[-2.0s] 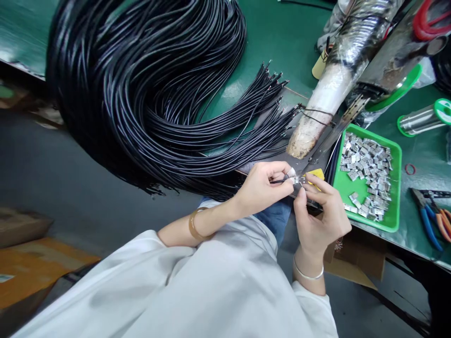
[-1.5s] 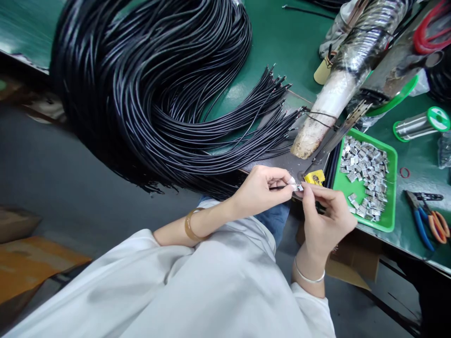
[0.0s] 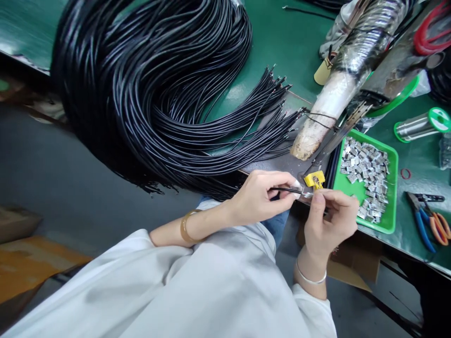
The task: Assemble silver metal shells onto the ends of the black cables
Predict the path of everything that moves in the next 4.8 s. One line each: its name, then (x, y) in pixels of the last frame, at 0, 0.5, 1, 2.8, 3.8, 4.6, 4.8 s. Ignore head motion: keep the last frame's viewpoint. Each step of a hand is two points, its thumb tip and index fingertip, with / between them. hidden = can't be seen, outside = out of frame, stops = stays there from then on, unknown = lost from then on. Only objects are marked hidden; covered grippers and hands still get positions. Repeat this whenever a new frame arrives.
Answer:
black cable: (283, 190) (277, 198) (287, 188) (270, 185) (243, 81) (284, 185) (285, 187)
silver metal shell: (307, 194) (306, 199) (305, 188) (283, 186) hidden hidden hidden
silver metal shell: hidden hidden hidden hidden hidden (330, 197) (312, 188)
left hand: (294, 195)/(298, 194) (293, 204)/(291, 204) (298, 194)/(292, 194) (281, 187)/(282, 185) (244, 135)/(240, 101) (296, 191)/(300, 187) (299, 195)/(296, 192)

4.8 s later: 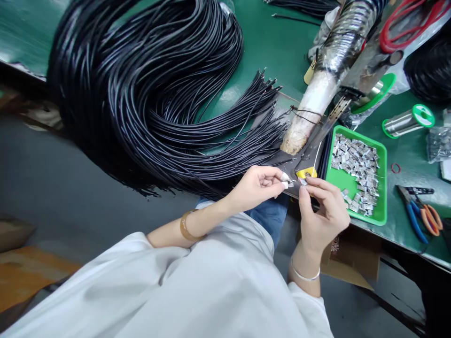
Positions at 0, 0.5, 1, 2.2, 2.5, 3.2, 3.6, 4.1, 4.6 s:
black cable: (278, 182) (274, 188) (273, 190) (278, 183) (273, 189) (273, 178) (273, 175) stops
silver metal shell: (303, 182) (305, 178) (295, 181) (305, 177) (296, 183) (294, 179) (297, 175) stops
thin solder wire: (317, 156) (312, 160) (311, 161) (304, 167) (306, 180) (308, 169) (296, 185) (296, 182) hidden
left hand: (291, 189)/(289, 187) (293, 194)/(290, 193) (296, 199)/(292, 196) (290, 190)/(290, 188) (290, 193)/(286, 194) (294, 185)/(285, 188) (290, 178)/(289, 182) stops
right hand: (303, 188)/(303, 187) (305, 187)/(303, 186) (298, 191)/(298, 192) (307, 190)/(306, 187) (306, 191)/(303, 193) (295, 192)/(301, 193) (292, 189)/(296, 191) (293, 187)/(297, 189) (293, 185)/(296, 184)

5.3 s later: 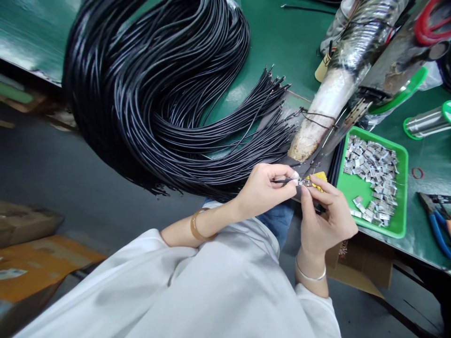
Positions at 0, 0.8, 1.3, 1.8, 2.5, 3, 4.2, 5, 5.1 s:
black cable: (280, 181) (286, 199) (283, 198) (280, 183) (279, 184) (279, 184) (278, 192) (279, 185) (279, 185)
silver metal shell: (307, 182) (316, 207) (299, 199) (303, 186) (305, 182) (304, 180) (300, 191) (303, 184) (303, 184)
left hand: (297, 187)/(297, 189) (300, 208)/(296, 211) (297, 204)/(287, 204) (299, 189)/(292, 193) (296, 184)/(292, 190) (294, 182)/(291, 189) (295, 195)/(292, 200) (297, 187)/(293, 191) (297, 188)/(294, 191)
right hand: (302, 188)/(306, 189) (353, 225)/(349, 223) (307, 201)/(308, 201) (307, 197)/(313, 198) (302, 192)/(305, 195) (302, 189)/(303, 189) (331, 215)/(337, 212) (303, 198)/(306, 202) (303, 198)/(306, 201)

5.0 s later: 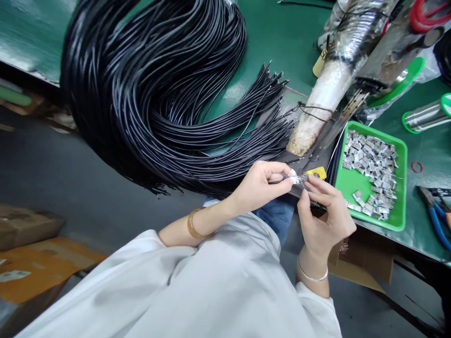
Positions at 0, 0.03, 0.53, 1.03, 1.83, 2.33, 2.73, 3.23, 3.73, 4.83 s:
black cable: (278, 180) (278, 180) (270, 191) hidden hidden hidden hidden hidden hidden hidden
black cable: hidden hidden hidden hidden hidden (255, 161) (279, 185) (281, 188) (281, 189) (284, 192)
silver metal shell: (302, 178) (302, 178) (286, 191) hidden hidden hidden hidden hidden hidden hidden
silver metal shell: hidden hidden hidden hidden hidden hidden (362, 188) (374, 184) (302, 182) (302, 183)
thin solder wire: hidden hidden hidden hidden hidden hidden hidden (363, 154) (322, 161) (317, 167)
left hand: (296, 182)/(293, 186) (296, 183)/(293, 186) (285, 190)/(284, 190) (262, 166)/(262, 170) (261, 166)/(266, 163) (265, 170)/(268, 165) (295, 192)/(299, 193) stops
right hand: (302, 192)/(305, 196) (302, 192)/(306, 196) (341, 194)/(349, 199) (398, 237)/(449, 228) (357, 194)/(359, 199) (362, 188)/(367, 191) (363, 190)/(368, 195) (381, 182)/(381, 184) (306, 190)/(304, 190) (303, 194)/(303, 190)

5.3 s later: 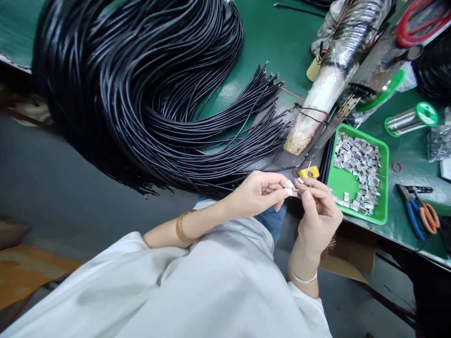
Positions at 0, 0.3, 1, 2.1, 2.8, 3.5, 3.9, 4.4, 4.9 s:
black cable: (278, 190) (277, 185) (274, 174) (276, 174) (278, 172) (277, 178) (278, 176) (278, 176) (276, 187)
silver metal shell: (300, 180) (308, 185) (296, 177) (299, 177) (301, 173) (297, 180) (298, 179) (296, 180) (301, 184)
thin solder wire: (309, 168) (305, 173) (297, 186) hidden hidden hidden hidden hidden hidden
left hand: (294, 193)/(291, 198) (294, 191)/(290, 191) (300, 183)/(290, 185) (295, 180)/(291, 185) (294, 177)/(293, 180) (293, 181)/(287, 187) (292, 178)/(290, 182) (291, 179)/(288, 183) (294, 192)/(289, 195)
right hand: (304, 191)/(301, 189) (308, 195)/(312, 194) (295, 192)/(298, 197) (297, 188)/(302, 189) (298, 184)/(301, 184) (301, 184)/(303, 186) (297, 185)/(300, 187) (295, 188)/(298, 189) (306, 187)/(311, 188)

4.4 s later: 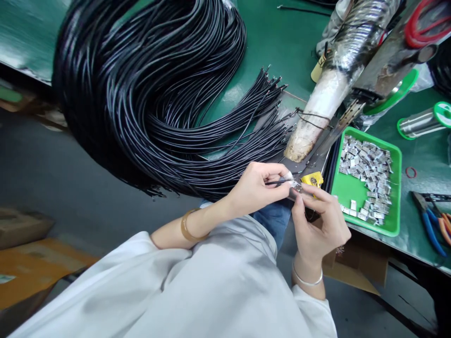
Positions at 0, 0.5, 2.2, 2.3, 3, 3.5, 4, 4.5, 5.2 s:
black cable: (278, 182) (276, 195) hidden hidden (272, 162) hidden hidden hidden hidden
black cable: hidden hidden hidden hidden hidden (290, 221) (280, 189) (281, 197) (275, 188)
silver metal shell: hidden hidden hidden hidden hidden (361, 201) (296, 186) (299, 186) (304, 190)
thin solder wire: hidden hidden hidden (358, 182) (352, 187) (347, 190) (309, 172) (311, 175) hidden
left hand: (291, 186)/(288, 190) (294, 200)/(289, 203) unknown
right hand: (296, 195)/(298, 197) (308, 194)/(313, 196) unknown

